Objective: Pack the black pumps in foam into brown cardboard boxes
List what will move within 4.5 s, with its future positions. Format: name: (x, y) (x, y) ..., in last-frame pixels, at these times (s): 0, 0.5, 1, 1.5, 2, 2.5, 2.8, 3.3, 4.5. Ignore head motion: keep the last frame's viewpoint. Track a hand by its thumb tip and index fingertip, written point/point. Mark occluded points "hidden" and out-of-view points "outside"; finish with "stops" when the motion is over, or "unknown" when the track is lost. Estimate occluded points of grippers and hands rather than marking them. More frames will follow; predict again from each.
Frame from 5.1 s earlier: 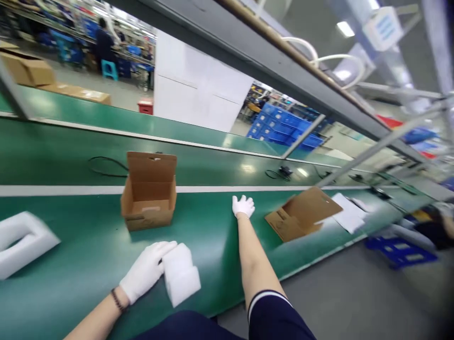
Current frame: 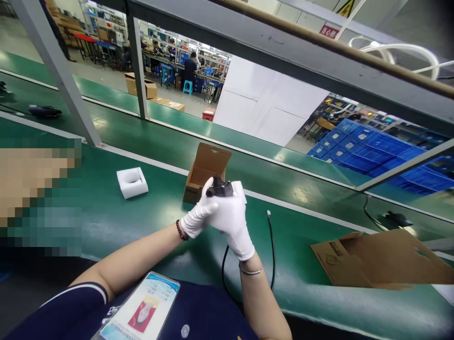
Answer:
black pump with cable: (222, 189) (218, 219) (205, 206) (198, 201) (204, 160) (203, 175) (202, 183) hidden hidden
white foam sleeve: (237, 194) (222, 236) (217, 220) (212, 207) (202, 172) (206, 177) (209, 180) (213, 185) hidden
small brown cardboard box: (203, 179) (203, 179) (203, 179) (203, 179) (204, 182) (208, 183) (217, 184) (217, 183) (211, 190)
left hand: (217, 204)/(219, 178) (212, 244)/(217, 183) unknown

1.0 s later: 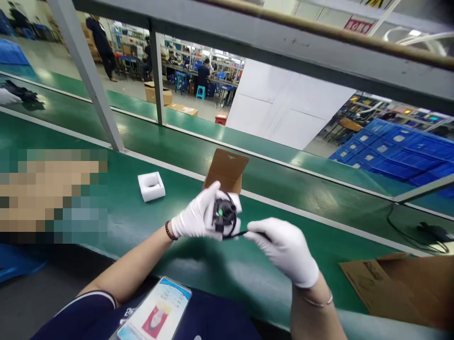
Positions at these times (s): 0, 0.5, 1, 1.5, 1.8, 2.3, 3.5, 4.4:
black pump with cable: (224, 214) (218, 209) (222, 166) (220, 182) (219, 189) hidden hidden hidden
white foam sleeve: (237, 231) (232, 216) (220, 179) (224, 184) (226, 187) (230, 192) hidden hidden
small brown cardboard box: (223, 179) (223, 179) (220, 189) (224, 190) (234, 191) (234, 190) (227, 197) (224, 195)
right hand: (244, 237)/(244, 233) (224, 231)/(232, 193) (223, 180)/(231, 161) (216, 200)/(212, 188) (216, 200)/(221, 185) (251, 178)/(256, 167) (230, 210)/(233, 203) (225, 205)/(223, 201)

